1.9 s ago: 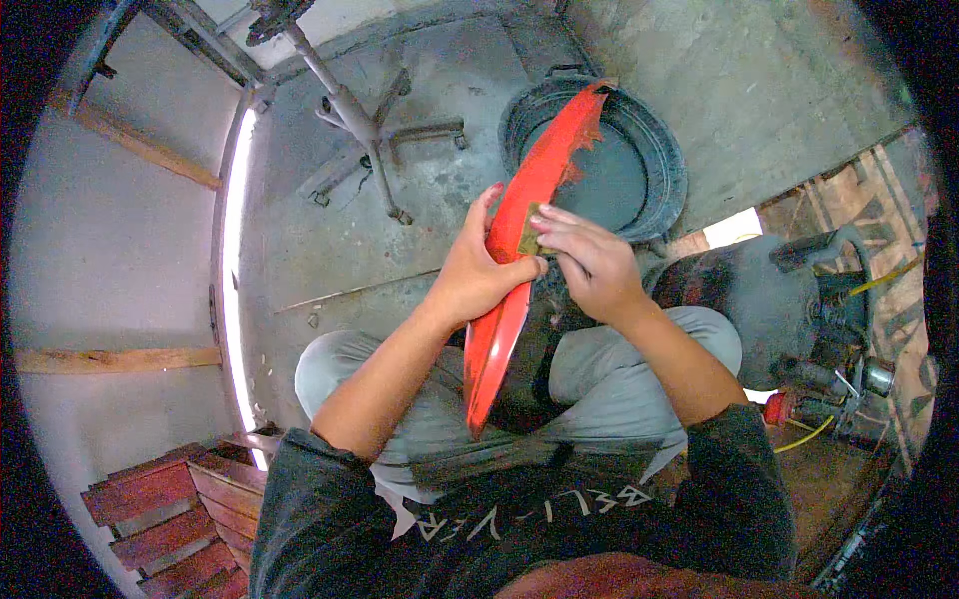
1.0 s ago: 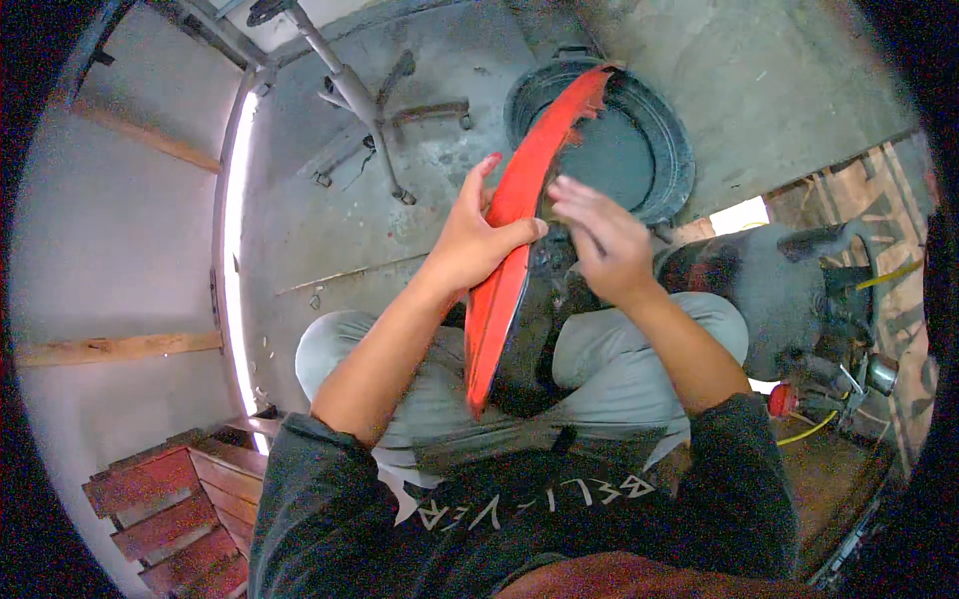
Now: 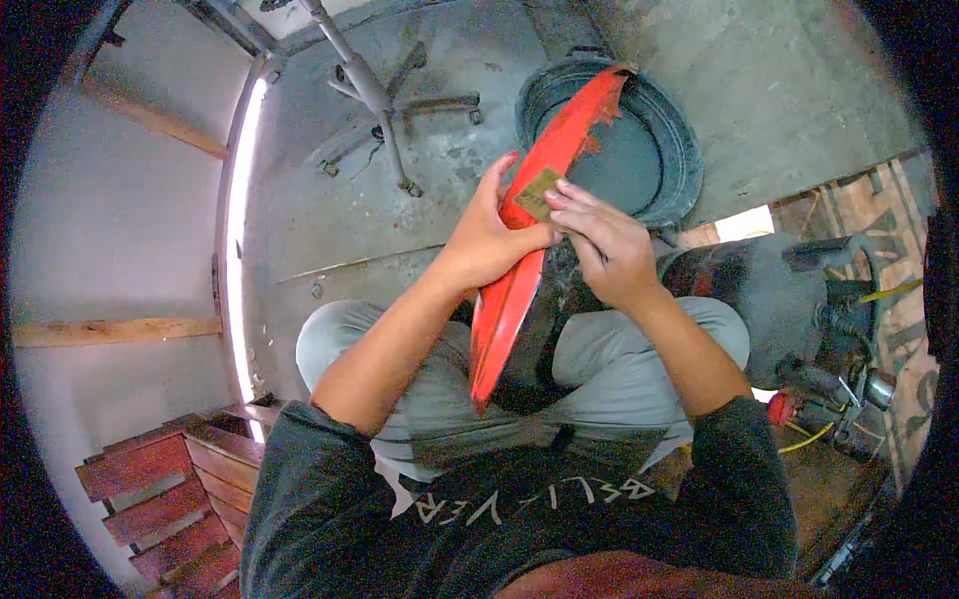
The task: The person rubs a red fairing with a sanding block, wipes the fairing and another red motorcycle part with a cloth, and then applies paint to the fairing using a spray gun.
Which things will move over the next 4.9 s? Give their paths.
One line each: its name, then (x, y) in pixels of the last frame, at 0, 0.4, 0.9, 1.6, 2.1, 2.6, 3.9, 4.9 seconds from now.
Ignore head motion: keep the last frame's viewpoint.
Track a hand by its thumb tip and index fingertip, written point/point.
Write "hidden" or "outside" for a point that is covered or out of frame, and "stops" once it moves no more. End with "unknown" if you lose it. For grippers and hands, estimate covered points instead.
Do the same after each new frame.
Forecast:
long red fairing panel: (524, 214) (532, 216) (532, 214) (527, 217) (529, 209) (535, 200) (543, 188) (553, 190)
olive sanding block: (539, 195) (559, 174) (551, 175) (538, 191) (543, 183) (563, 172) hidden hidden
left hand: (559, 235)/(513, 162) (562, 240)/(518, 164) (564, 239)/(521, 173) (559, 235)/(518, 167) (557, 234)/(514, 168) (552, 241)/(511, 160) (512, 251)/(516, 202) (515, 270)/(509, 220)
right hand: (576, 222)/(561, 210) (585, 212)/(570, 198) (577, 213)/(564, 193) (578, 220)/(550, 187) (576, 213)/(554, 173) (597, 188)/(584, 156) (594, 259)/(593, 254) (582, 251)/(587, 226)

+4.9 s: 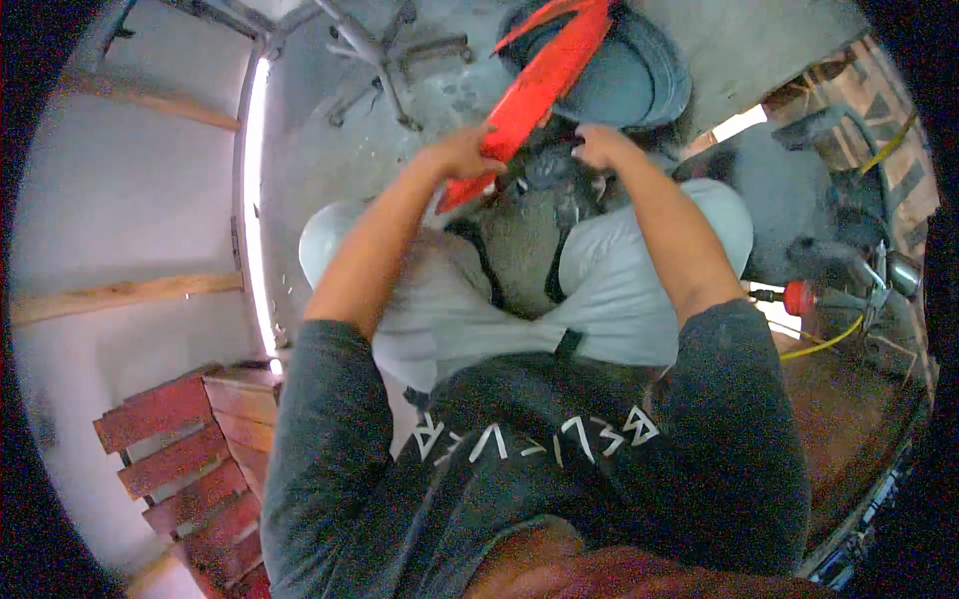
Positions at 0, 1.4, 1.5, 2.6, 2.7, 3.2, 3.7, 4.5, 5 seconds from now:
long red fairing panel: (532, 97) (531, 104) (542, 93) (552, 84) stops
grey-blue cloth: (548, 168) (552, 154) (566, 141) (517, 108) (549, 131) (570, 141) (491, 60) (516, 83) (568, 67)
left hand: (503, 170)/(495, 129) (496, 136)/(480, 91) (500, 152)/(486, 108) (463, 84)/(468, 77) (483, 108)/(486, 98) (515, 118)/(514, 109) (439, 82)/(430, 57) (506, 132)/(522, 114) (540, 156)/(552, 127)
right hand: (572, 155)/(575, 133) (586, 146)/(586, 146) (582, 125)/(587, 125) (530, 82)/(525, 73) (562, 59)/(555, 58) (610, 47)/(625, 65) (595, 74)/(597, 70) (564, 72)/(538, 70) (609, 55)/(592, 46)

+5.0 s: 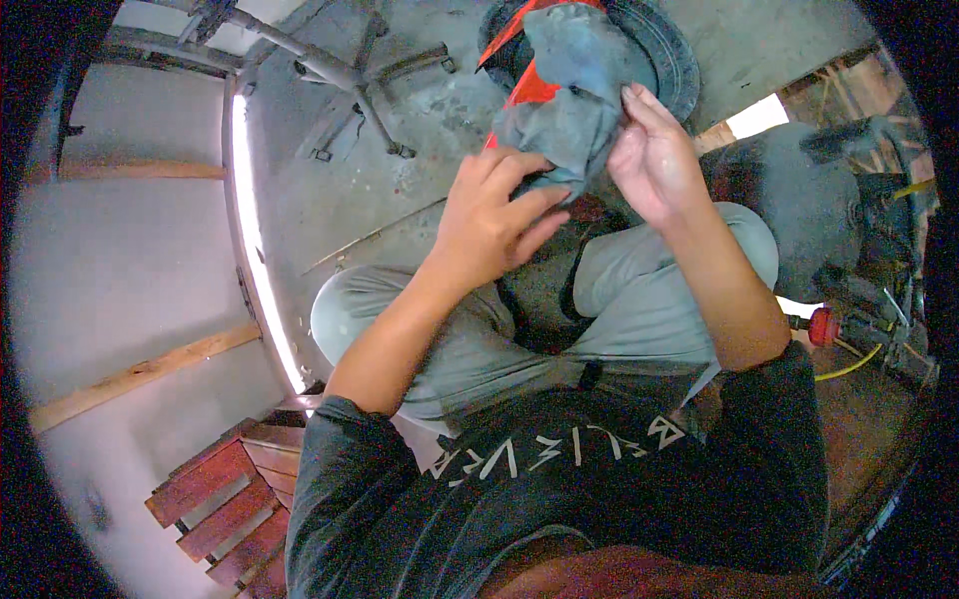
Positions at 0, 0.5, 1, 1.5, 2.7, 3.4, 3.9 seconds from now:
grey-blue cloth: (577, 102) (589, 89) (592, 107) (597, 168) outside hidden hidden
left hand: (554, 219)/(566, 189) (505, 193)/(489, 155) (514, 147)/(508, 139) (521, 241)/(504, 233) (55, 177)/(75, 171) unknown
right hand: (627, 86)/(603, 72) (630, 62)/(620, 58) (637, 133)/(635, 111) (624, 180)/(636, 188) unknown

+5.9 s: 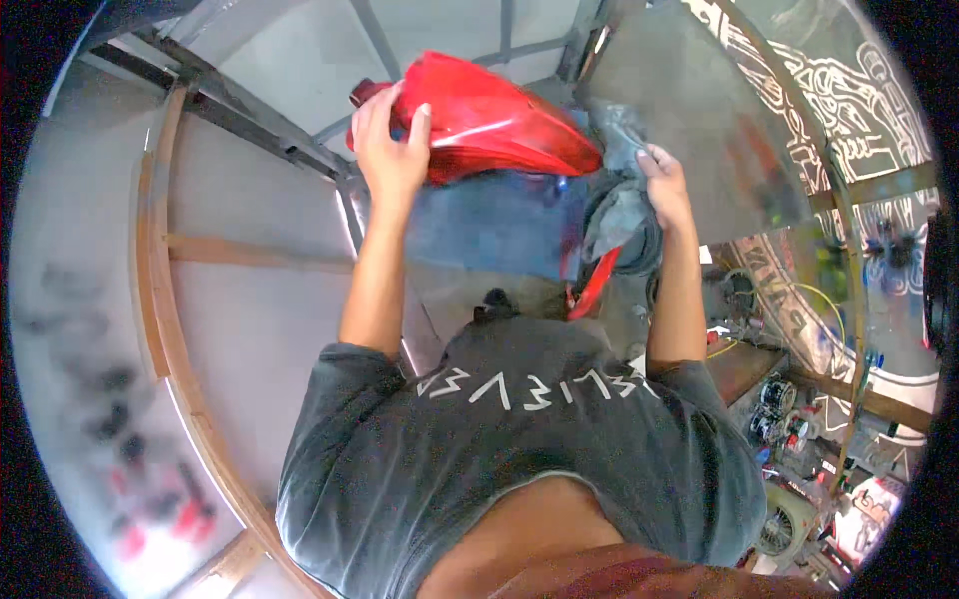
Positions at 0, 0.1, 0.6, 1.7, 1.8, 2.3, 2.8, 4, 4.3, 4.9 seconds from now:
grey-blue cloth: (617, 172) (629, 202) (665, 286) (699, 353) (702, 359) (713, 397) (734, 438) (743, 420) stops
left hand: (424, 107)/(400, 85) (503, 188)/(489, 165) (646, 332)/(640, 313) (697, 344)/(702, 335) (702, 348)/(707, 339) (717, 380)/(715, 376) (715, 421)/(709, 417) (730, 409)/(724, 404) (712, 429)/(709, 421) (657, 471)/(653, 462)
right hand: (645, 155)/(639, 156) (655, 176)/(641, 173) (698, 261)/(692, 250) (697, 375)/(700, 358) (699, 378)/(703, 362) (705, 418)/(714, 407) (727, 453)/(737, 443) (733, 427)/(742, 426) (701, 458)/(712, 452) (685, 469)/(691, 458)

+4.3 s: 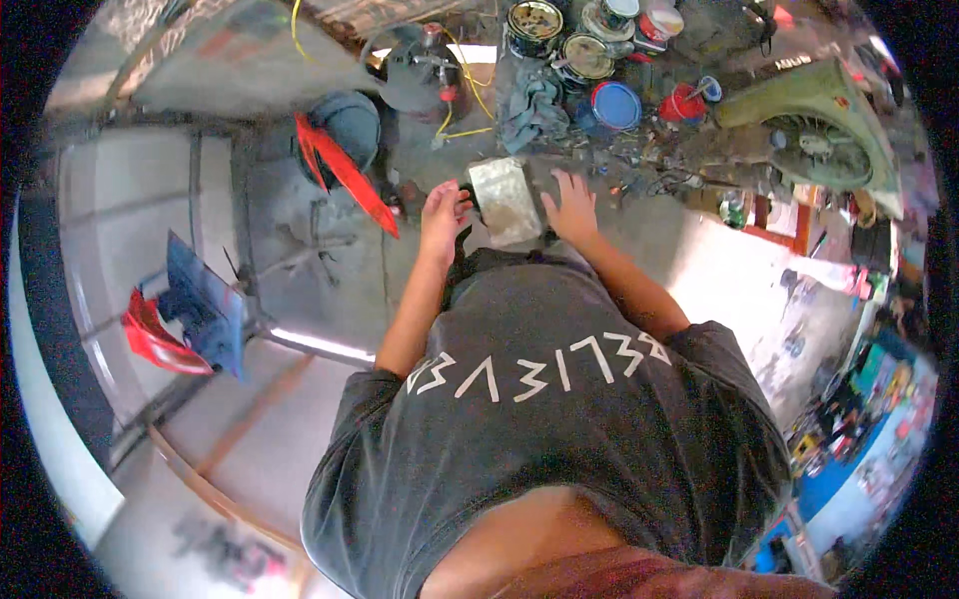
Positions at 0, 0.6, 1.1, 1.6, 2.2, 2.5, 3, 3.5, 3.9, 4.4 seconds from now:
left hand: (455, 191)/(455, 183) (463, 296)/(463, 287) (395, 318)/(402, 308) (345, 314)/(353, 306) (386, 294)/(393, 291) (435, 293)/(439, 288) (481, 295)/(481, 294) (427, 274)/(429, 276) (401, 203)/(404, 206) (404, 187)/(407, 190)
right hand: (545, 198)/(555, 173) (552, 226)/(549, 206) (479, 241)/(477, 227) (448, 253)/(451, 241) (523, 256)/(522, 242) (564, 252)/(564, 244) (594, 263)/(595, 258) (550, 226)/(553, 223) (503, 204)/(505, 201) (512, 178)/(514, 176)

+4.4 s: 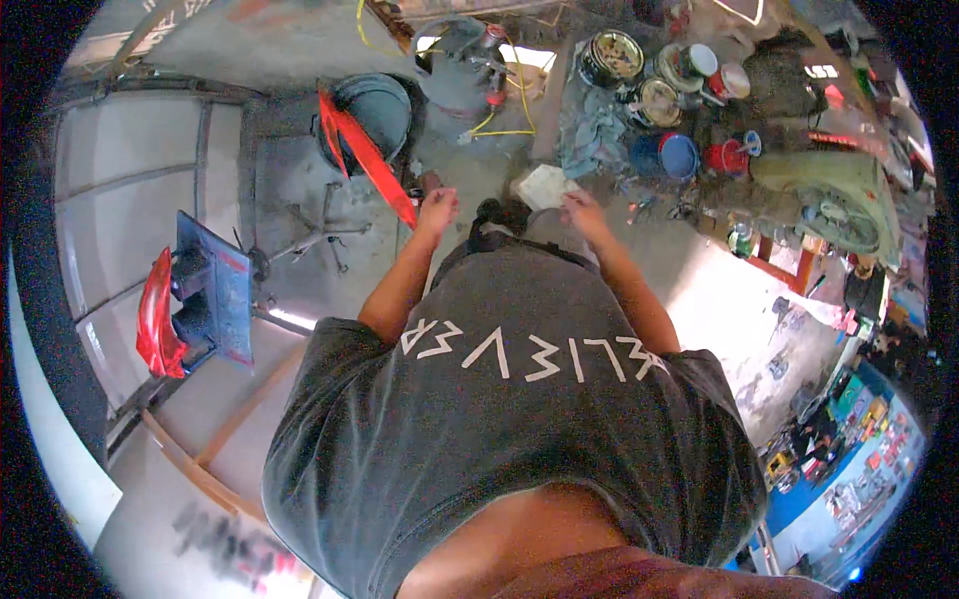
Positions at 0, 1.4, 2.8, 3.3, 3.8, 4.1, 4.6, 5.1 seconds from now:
spray gun with yellow hose: (493, 63) (494, 51) (477, 57) (433, 65) (466, 64) (479, 87) (378, 261) (204, 357)
left hand: (454, 189)/(454, 192) (497, 80)/(495, 70) (467, 69)/(474, 63) (409, 67)/(415, 53) (320, 147)/(289, 136) (407, 225)/(385, 219) (436, 323)/(420, 326) (419, 401)/(412, 404)
right hand: (563, 197)/(563, 193) (546, 154)/(544, 151) (552, 166)/(550, 166) (444, 95)/(451, 78) (468, 91)/(460, 87) (472, 100)/(454, 114) (374, 276)/(379, 278) (207, 372)/(219, 364)

